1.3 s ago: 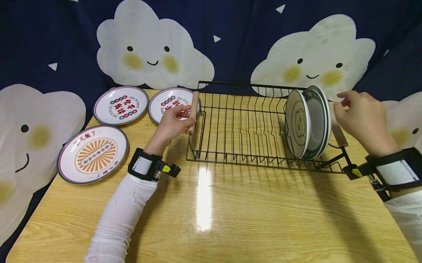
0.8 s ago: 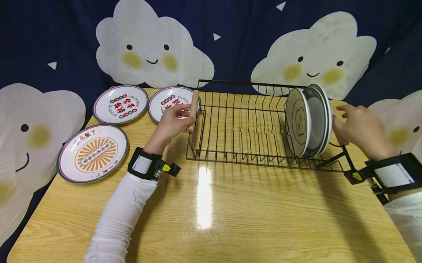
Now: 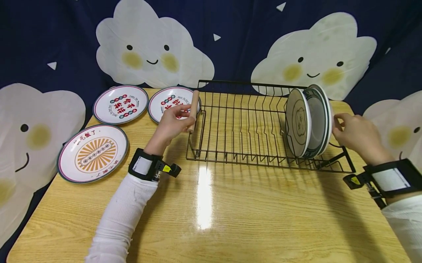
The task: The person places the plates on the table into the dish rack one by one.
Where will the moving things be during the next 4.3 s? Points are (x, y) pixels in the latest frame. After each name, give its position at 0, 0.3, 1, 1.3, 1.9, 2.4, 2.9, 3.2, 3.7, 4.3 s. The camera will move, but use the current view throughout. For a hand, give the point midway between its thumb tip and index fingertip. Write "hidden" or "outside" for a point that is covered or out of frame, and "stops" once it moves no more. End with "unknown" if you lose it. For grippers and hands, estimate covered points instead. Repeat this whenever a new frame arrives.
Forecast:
left hand: (195, 112) (195, 112) (194, 112) (191, 113) (169, 121) (157, 124) (154, 119) (153, 118) (156, 118) (157, 118)

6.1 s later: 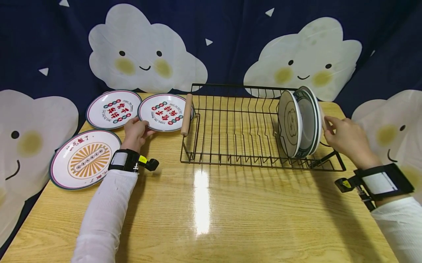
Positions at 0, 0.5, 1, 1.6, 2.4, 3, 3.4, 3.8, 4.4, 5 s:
white plate with red Chinese characters: (166, 113) (164, 116) (160, 114) (155, 111) (149, 103) (157, 102) (170, 105) (183, 110) (204, 119) (220, 129)
left hand: (146, 120) (144, 123) (142, 123) (135, 121) (128, 115) (132, 112) (143, 113) (154, 115) (171, 122) (185, 128)
right hand: (329, 123) (328, 123) (328, 122) (332, 119) (338, 107) (325, 105) (311, 108) (293, 111) (266, 120) (254, 125)

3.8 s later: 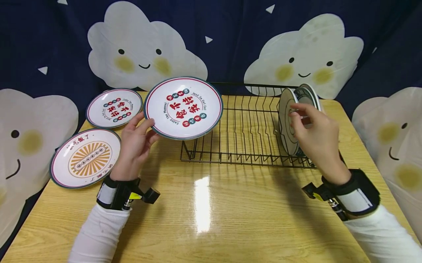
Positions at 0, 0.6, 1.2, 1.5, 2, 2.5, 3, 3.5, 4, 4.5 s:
white plate with red Chinese characters: (183, 108) (204, 118) (220, 128) (222, 129) (222, 130) (226, 126) (235, 120) (244, 114) (254, 111) (264, 108)
left hand: (154, 113) (171, 121) (185, 127) (187, 128) (188, 129) (189, 126) (179, 115) (181, 115) (185, 115) (187, 115)
right hand: (294, 109) (267, 118) (255, 123) (254, 124) (255, 125) (258, 120) (266, 113) (274, 105) (281, 101) (290, 95)

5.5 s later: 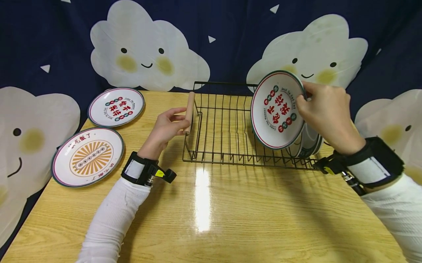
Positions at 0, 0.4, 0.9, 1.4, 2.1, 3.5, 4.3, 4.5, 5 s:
white plate with red Chinese characters: (278, 110) (282, 110) (286, 111) (292, 111) (298, 112) (296, 119) (293, 122) (290, 122) (287, 122)
right hand: (301, 92) (304, 92) (310, 95) (316, 96) (323, 97) (312, 95) (307, 98) (305, 100) (300, 100)

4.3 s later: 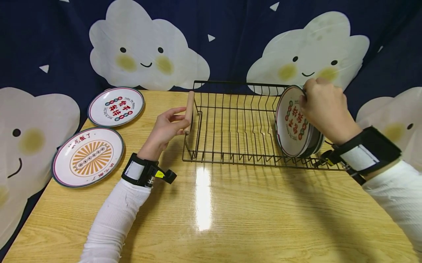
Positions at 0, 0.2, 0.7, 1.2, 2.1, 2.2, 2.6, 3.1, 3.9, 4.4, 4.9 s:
white plate with red Chinese characters: (293, 121) (291, 121) (287, 121) stops
right hand: (308, 97) (306, 99) (301, 99) (296, 96) (293, 93) (294, 91) (312, 83) (332, 85) (333, 109) (331, 119) (332, 122)

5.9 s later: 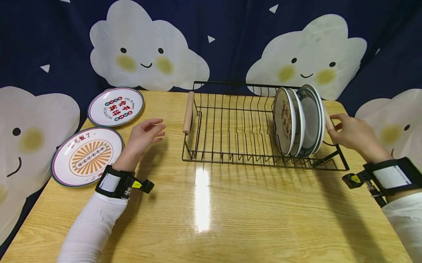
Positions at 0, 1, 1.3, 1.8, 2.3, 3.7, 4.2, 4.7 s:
white plate with orange sunburst: (88, 156) (88, 156) (88, 156) (88, 156) (88, 156) hidden hidden (117, 153)
left hand: (165, 122) (103, 128) (82, 132) (63, 139) (60, 148) unknown

